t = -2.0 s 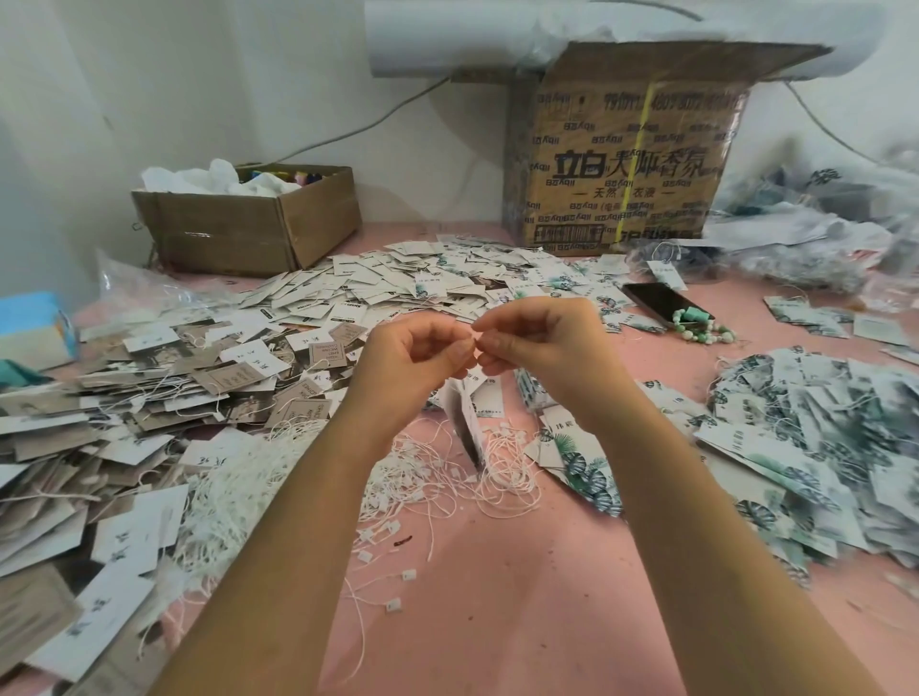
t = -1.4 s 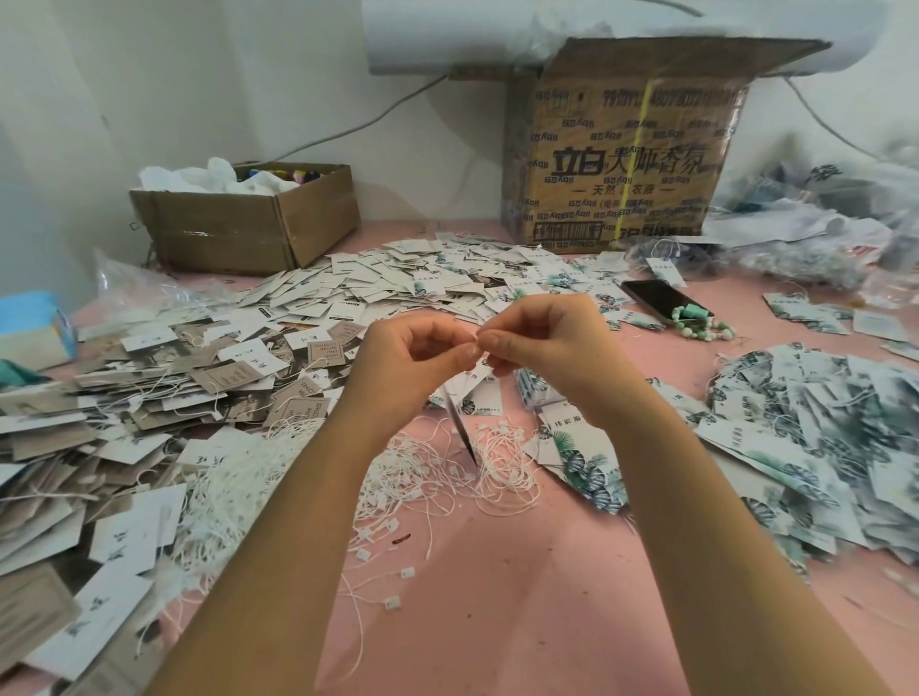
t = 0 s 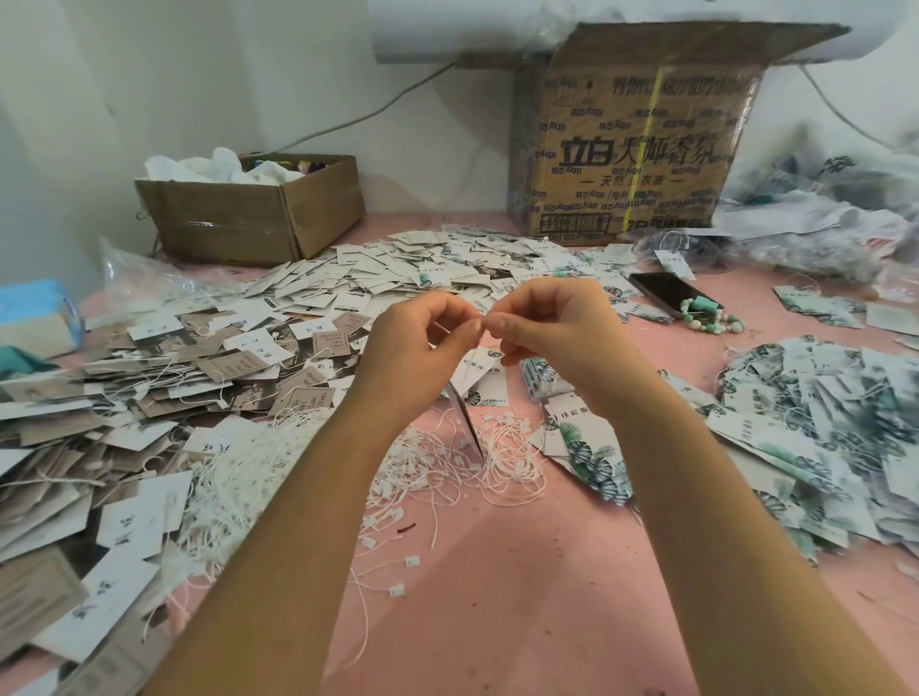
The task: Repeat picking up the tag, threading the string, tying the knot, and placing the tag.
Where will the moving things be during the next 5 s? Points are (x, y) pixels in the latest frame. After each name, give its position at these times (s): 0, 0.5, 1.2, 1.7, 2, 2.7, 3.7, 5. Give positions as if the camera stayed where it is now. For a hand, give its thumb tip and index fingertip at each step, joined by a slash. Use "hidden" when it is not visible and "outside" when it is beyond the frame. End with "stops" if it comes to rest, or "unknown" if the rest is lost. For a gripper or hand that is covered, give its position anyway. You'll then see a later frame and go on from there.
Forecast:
leaf-print hang tag: (465, 420) (483, 419) (483, 406) (493, 389) (494, 347) (494, 366) (613, 451) (578, 451)
white tag string: (481, 330) (481, 332) (522, 294) (451, 326) hidden hidden hidden hidden
white tag string: hidden hidden hidden hidden hidden hidden (481, 461) (504, 361)
left hand: (485, 320)/(488, 323) (487, 321)/(482, 314) (476, 396)/(478, 367) (463, 375)/(475, 360) (496, 334)/(477, 306) (478, 362)/(464, 305) (481, 467)/(483, 457) (472, 365)/(476, 382)
right hand: (483, 325)/(483, 326) (480, 321)/(481, 320) (531, 264)/(527, 284) (473, 335)/(478, 348) (492, 312)/(497, 320) (506, 306)/(485, 367) (588, 432)/(606, 411) (541, 354)/(557, 383)

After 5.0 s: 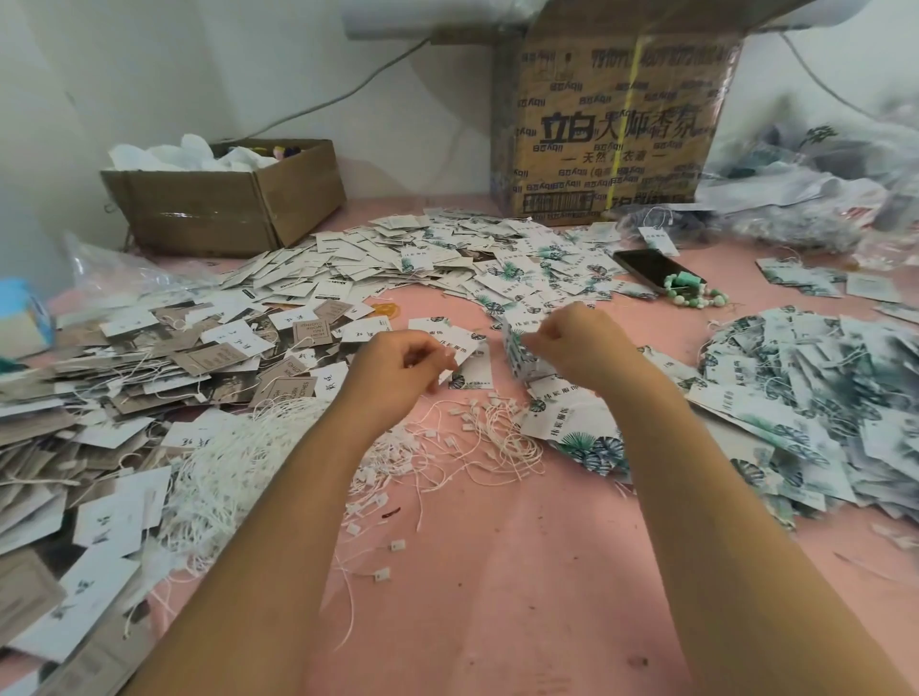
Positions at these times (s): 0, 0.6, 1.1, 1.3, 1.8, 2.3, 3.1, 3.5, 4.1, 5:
leaf-print hang tag: (458, 344) (458, 344) (444, 354) (439, 358) (433, 354) (432, 332) (423, 332) (423, 329) (435, 322) (474, 328)
thin printed overlay tag: (528, 329) (528, 329) (528, 329) (527, 326) (517, 319) (478, 319) (427, 332) (426, 329) (438, 323) (479, 328)
white tag string: (485, 342) hidden hidden hidden hidden hidden hidden hidden (468, 351) (497, 287)
left hand: (452, 347)/(457, 364) (450, 366)/(444, 355) (430, 383)/(426, 359) (424, 380)/(426, 368) (435, 366)/(425, 339) (420, 365)/(415, 347) (418, 333)/(416, 339) (421, 332)/(444, 324) (425, 325)/(446, 313) (476, 331)/(462, 304)
right hand: (522, 333)/(540, 362) (499, 323)/(509, 311) (541, 361)/(532, 354) (539, 359)/(524, 350) (528, 316)/(523, 318) (498, 323)/(488, 312) (460, 349)/(437, 333) (488, 328)/(453, 280) (462, 352)/(465, 357) (483, 279)/(487, 279)

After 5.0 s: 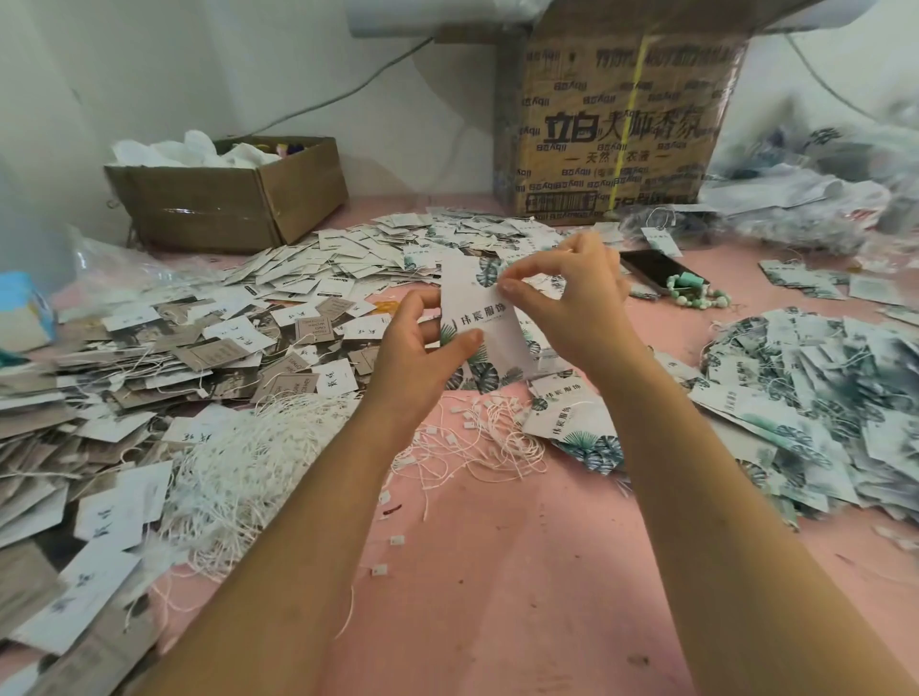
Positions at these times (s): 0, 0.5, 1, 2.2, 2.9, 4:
leaf-print hang tag: (478, 324) (478, 330) (485, 330) (479, 337) (473, 357) (430, 390)
thin printed overlay tag: (484, 324) (482, 330) (488, 330) (480, 337) (474, 357) (430, 390)
white tag string: (501, 284) (487, 284) (494, 283) (486, 286) (467, 294) (479, 305)
left hand: (479, 328)/(465, 302) (486, 323)/(479, 296) (492, 323)/(481, 276) (481, 328)/(496, 275) (469, 299)/(473, 296) (425, 293)/(426, 282)
right hand: (487, 276)/(491, 276) (481, 277)/(490, 276) (489, 275)/(492, 279) (486, 275)/(484, 279) (463, 287)/(464, 283) (540, 284)/(533, 281)

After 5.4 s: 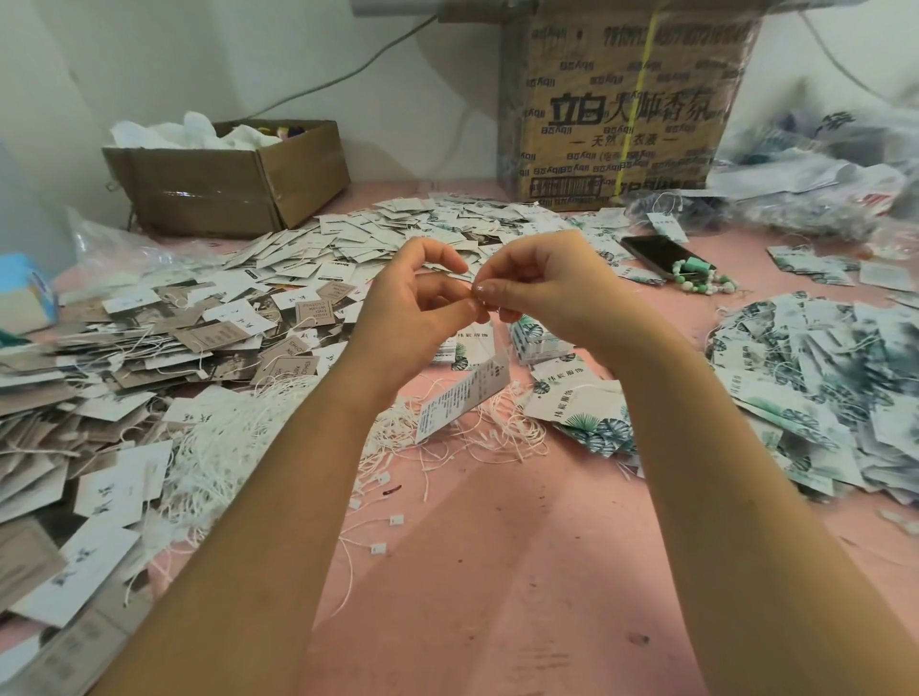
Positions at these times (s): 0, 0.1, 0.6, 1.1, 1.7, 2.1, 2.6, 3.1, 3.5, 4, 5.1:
leaf-print hang tag: (464, 397) (464, 396) (464, 394) (467, 403) (497, 390) (500, 394) (476, 382) (476, 364) (606, 403) (576, 406) (576, 406)
thin printed overlay tag: hidden hidden hidden hidden hidden hidden (467, 368) (464, 351) (596, 392) (585, 402) (585, 402)
white tag string: (474, 294) (475, 293) (469, 283) (474, 280) (485, 273) (466, 286) (486, 287) (469, 314) hidden hidden hidden
white tag string: hidden hidden hidden hidden hidden hidden hidden hidden hidden (465, 421) (515, 328)
left hand: (486, 304)/(470, 270) (485, 303)/(468, 270) (482, 296)/(465, 264) (487, 278)/(466, 268) (521, 375)/(493, 297) (540, 357)/(503, 303) (474, 340)/(469, 285) (459, 318)/(448, 266) (466, 399)/(476, 384) (462, 426)/(463, 420) (466, 370)/(469, 376)
right hand: (477, 292)/(472, 295) (476, 291)/(471, 295) (477, 287)/(477, 285) (470, 281)/(474, 284) (487, 245)/(487, 246) (475, 248)/(472, 247) (508, 278)/(495, 273) (466, 320)/(467, 329) (602, 347)/(596, 362) (597, 346)/(598, 328) (552, 270)/(537, 273)

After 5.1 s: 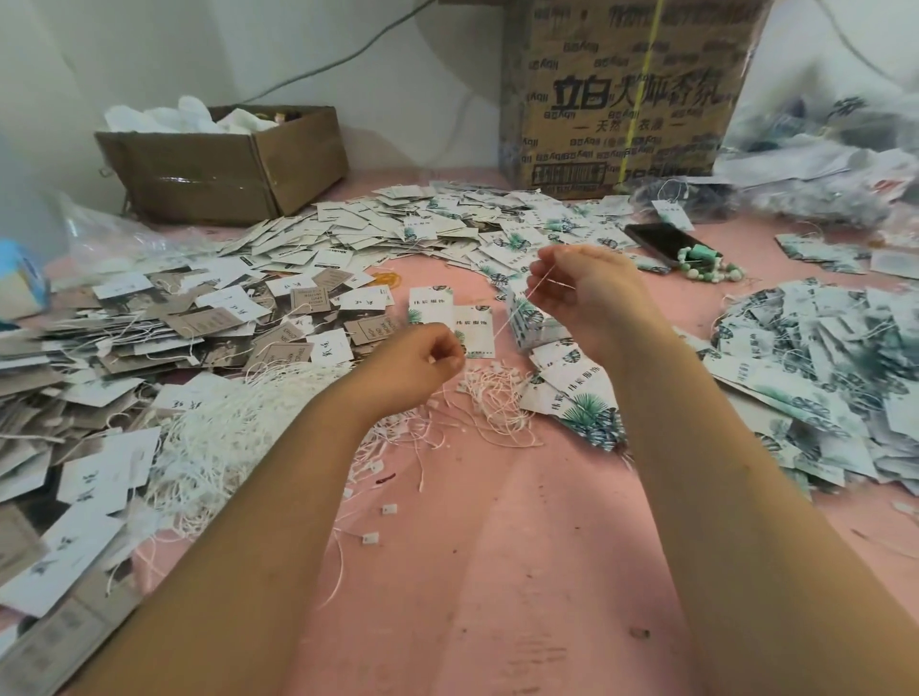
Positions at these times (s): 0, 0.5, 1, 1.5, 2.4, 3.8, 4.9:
leaf-print hang tag: (431, 307) (431, 307) (433, 314) (435, 318) (433, 304) (439, 289) (445, 302)
thin printed overlay tag: hidden (536, 296) (527, 277) (511, 280) (494, 279) (443, 293) (453, 307)
white tag string: (514, 313) hidden hidden hidden hidden (477, 271) (480, 242)
left hand: (463, 356)/(467, 363) (435, 349)/(428, 310) (442, 335)/(427, 305) (434, 343)/(426, 326) (416, 339)/(415, 326) (445, 293)/(448, 275) (455, 284)/(461, 255)
right hand: (553, 253)/(538, 256) (545, 330)/(549, 318) (561, 274)/(556, 305) (541, 272)/(539, 300) (515, 273)/(510, 290) (479, 266)/(470, 272) (481, 235)/(479, 235)

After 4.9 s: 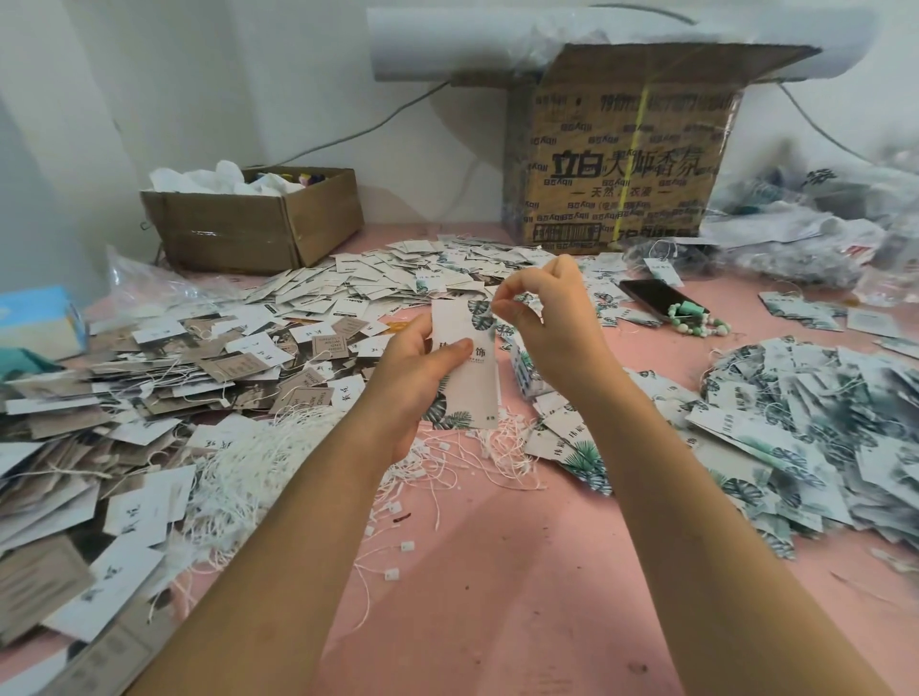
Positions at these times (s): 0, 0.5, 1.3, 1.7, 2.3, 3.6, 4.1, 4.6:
leaf-print hang tag: (465, 363) (472, 359) (478, 361) (489, 370) (434, 350) (456, 427) stops
thin printed overlay tag: (468, 363) (475, 359) (481, 361) (491, 370) (435, 350) (456, 427) stops
white tag string: (491, 306) (490, 296) (478, 295) (462, 304) (461, 321) (460, 330) stops
left hand: (469, 341)/(475, 318) (479, 327)/(489, 310) (456, 303)/(487, 308) (459, 317)/(477, 318) (421, 316)/(431, 324) (462, 331)/(466, 332) (463, 329)/(466, 329) (472, 337)/(461, 326)
right hand: (492, 300)/(490, 300) (491, 290)/(491, 293) (483, 289)/(494, 287) (469, 299)/(480, 297) (475, 321)/(484, 335) (463, 319)/(458, 317) (466, 328)/(456, 318) (465, 333)/(461, 329)

